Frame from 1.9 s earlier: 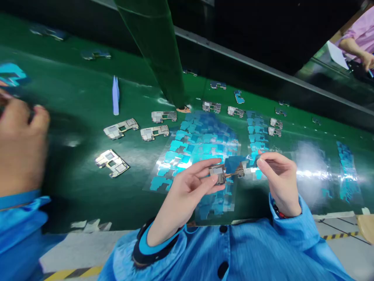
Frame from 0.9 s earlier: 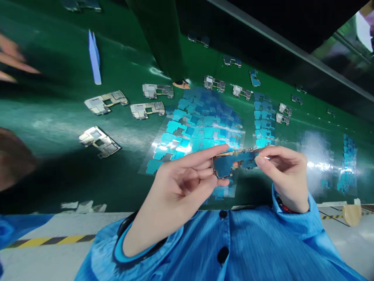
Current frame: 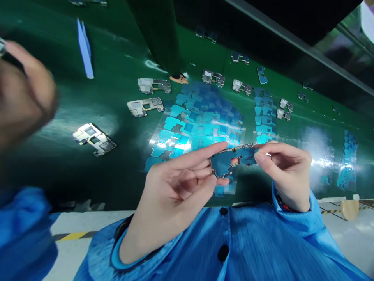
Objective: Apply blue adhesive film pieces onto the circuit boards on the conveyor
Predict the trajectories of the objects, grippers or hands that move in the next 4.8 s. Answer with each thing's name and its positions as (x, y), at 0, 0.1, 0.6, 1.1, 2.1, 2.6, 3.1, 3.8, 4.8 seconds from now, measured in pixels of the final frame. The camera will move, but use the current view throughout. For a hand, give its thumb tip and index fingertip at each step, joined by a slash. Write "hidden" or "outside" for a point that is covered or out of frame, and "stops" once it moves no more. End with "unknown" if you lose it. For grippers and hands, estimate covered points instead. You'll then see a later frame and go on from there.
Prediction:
circuit board: (233, 160) (233, 160) (233, 160) (237, 154) (232, 140) (245, 95) (225, 72) (279, 85) (279, 85)
blue film piece: (232, 160) (232, 160) (232, 160) (235, 152) (231, 138) (245, 94) (225, 70) (279, 85) (279, 85)
strip of blue film pieces: (265, 117) (265, 117) (265, 117) (265, 117) (265, 117) (265, 117) (265, 117) (260, 132) (246, 140)
left hand: (223, 172)/(226, 144) (223, 171)/(225, 144) (224, 172)/(226, 144) (229, 166)/(227, 145) (220, 144)/(215, 136) (196, 123)/(198, 112) (198, 130)/(198, 122) (216, 135)/(217, 131) (248, 148)/(249, 155)
right hand: (253, 158)/(257, 156) (254, 158)/(257, 156) (253, 158)/(256, 156) (253, 157)/(255, 156) (248, 136)/(241, 139) (247, 102)/(243, 114) (227, 87)/(227, 83) (261, 150)/(262, 141) (251, 166)/(248, 167)

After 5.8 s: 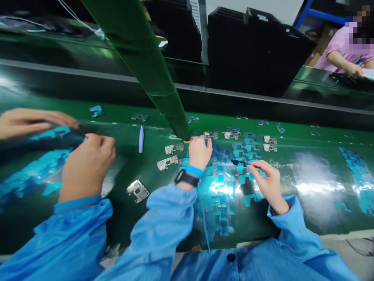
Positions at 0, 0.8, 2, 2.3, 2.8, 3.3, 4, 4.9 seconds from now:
circuit board: (211, 136) (214, 134) (227, 175) (230, 175) (232, 176) (230, 177) (228, 176) (227, 175)
blue film piece: (240, 163) (244, 166) (253, 167) (242, 177) (233, 177) (230, 177) (228, 177) (227, 176)
left hand: (216, 141)/(213, 141) (212, 129)/(210, 129) (222, 179)/(216, 171) (222, 181)/(221, 170) (223, 186)/(222, 170) (221, 187)/(221, 171) (219, 187)/(219, 171) (217, 188)/(216, 169)
right hand: (250, 168)/(249, 169) (254, 169)/(252, 168) (264, 169)/(265, 167) (254, 172)/(255, 172) (245, 174)/(248, 172) (244, 174)/(246, 172) (242, 174)/(243, 172) (240, 174)/(241, 172)

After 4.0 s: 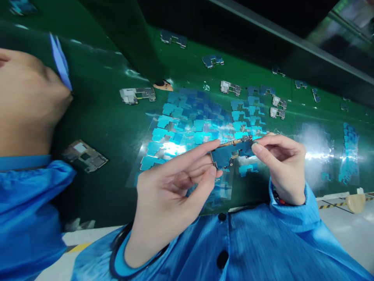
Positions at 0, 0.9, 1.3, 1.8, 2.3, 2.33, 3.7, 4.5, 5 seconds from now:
circuit board: (233, 151) (231, 150) (230, 150) (229, 150) (231, 152) (231, 152) (229, 153) (225, 154) (223, 149)
blue film piece: (232, 151) (230, 150) (230, 150) (229, 150) (230, 151) (230, 151) (229, 152) (225, 153) (223, 147)
left hand: (217, 166)/(218, 142) (212, 167)/(213, 137) (212, 165)/(214, 137) (209, 166)/(213, 138) (214, 162)/(220, 143) (214, 162)/(220, 143) (219, 164)/(218, 143) (222, 159)/(217, 149) (220, 150)/(212, 142)
right hand: (251, 148)/(255, 146) (249, 148)/(253, 146) (248, 147)/(253, 145) (248, 147)/(250, 146) (249, 149)/(252, 148) (249, 149)/(251, 149) (248, 151)/(251, 149) (244, 151)/(247, 151) (240, 152)/(240, 151)

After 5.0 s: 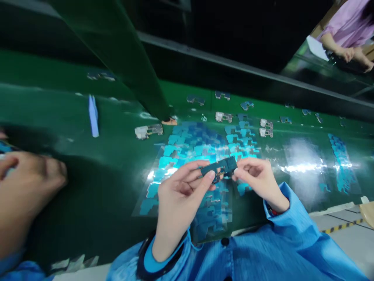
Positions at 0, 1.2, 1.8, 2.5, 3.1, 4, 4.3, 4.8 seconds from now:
circuit board: (148, 131) (148, 131) (148, 131) (148, 131) (148, 131) (156, 130) (153, 134) (139, 138)
blue film piece: hidden hidden hidden (218, 200) (226, 178) (230, 170) (230, 168) (232, 163)
strip of blue film pieces: (234, 148) (235, 153) (216, 163) (209, 167) hidden hidden hidden hidden
left hand: (216, 171)/(209, 165) (195, 157)/(198, 154) (219, 174)/(220, 182) (211, 172)/(213, 185) (219, 181)/(217, 182) (152, 128)/(143, 126) (153, 129)/(143, 125) (139, 138)/(126, 128)
right hand: (233, 170)/(234, 169) (234, 177)/(233, 159) (224, 197)/(217, 175) (231, 199)/(228, 202) (235, 173)/(237, 174) (245, 168)/(243, 170) (245, 166)/(241, 168) (248, 164)/(244, 164)

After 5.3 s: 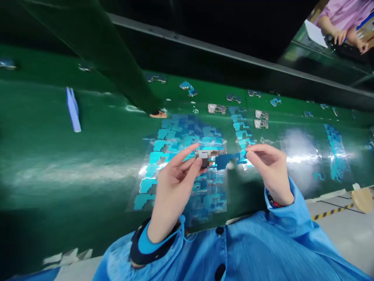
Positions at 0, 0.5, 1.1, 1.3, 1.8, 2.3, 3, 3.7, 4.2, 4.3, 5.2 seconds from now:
circuit board: (210, 158) (218, 164) (214, 167) (214, 167) (212, 167) (210, 167) (209, 167) (206, 166) (206, 163) (208, 163) (264, 96)
blue film piece: (230, 159) (217, 164) (216, 168) (216, 167) (214, 168) (213, 167) (212, 167) (207, 166) (205, 162) (208, 162) (264, 96)
left hand: (205, 159)/(200, 147) (214, 176)/(210, 153) (215, 185)/(211, 160) (214, 184)/(211, 159) (213, 182)/(209, 161) (211, 183)/(209, 161) (211, 178)/(208, 161) (212, 172)/(204, 168) (210, 167)/(200, 167) (211, 165)/(201, 163) (205, 165)/(205, 160)
right hand: (245, 154)/(245, 153) (236, 159)/(239, 156) (236, 160)/(240, 160) (237, 161)/(240, 161) (236, 162)/(238, 161) (234, 163)/(237, 160) (233, 164)/(235, 161) (229, 166)/(230, 165) (223, 161)/(225, 158) (223, 159)/(223, 163) (246, 161)/(245, 147)

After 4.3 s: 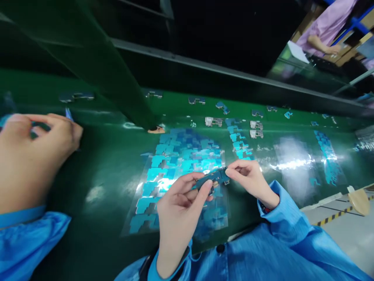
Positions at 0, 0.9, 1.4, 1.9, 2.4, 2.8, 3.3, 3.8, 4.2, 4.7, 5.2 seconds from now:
circuit board: (212, 179) (259, 113) stops
blue film piece: (212, 178) (259, 113) stops
circuit board: (214, 122) (214, 122) (214, 122) (214, 122) (214, 122) (214, 122) (214, 122) (214, 122) (214, 122) (213, 120) (212, 159)
blue film piece: hidden hidden hidden hidden (219, 180) (219, 180) (243, 155) (225, 182) hidden hidden hidden
strip of blue film pieces: (238, 142) (242, 146) (218, 170) (218, 170) (213, 169) (211, 170) (215, 171) (225, 166) stops
left hand: (213, 179)/(202, 176) (206, 178)/(206, 173) (233, 182)/(236, 190) (222, 179)/(224, 183) (214, 180)/(216, 180) (219, 185)/(218, 193) (220, 191)/(222, 199) (219, 187)/(218, 198) (205, 172)/(198, 158) (201, 175)/(199, 167) (202, 172)/(198, 158)
right hand: (223, 171)/(224, 175) (245, 170)/(243, 156) (232, 196)/(227, 179) (233, 184)/(227, 182) (226, 184)/(220, 180) (227, 186)/(223, 186) (249, 154)/(244, 157) (242, 176)/(239, 164) (237, 143)/(237, 148) (213, 112)/(213, 113) (210, 135)/(209, 137)

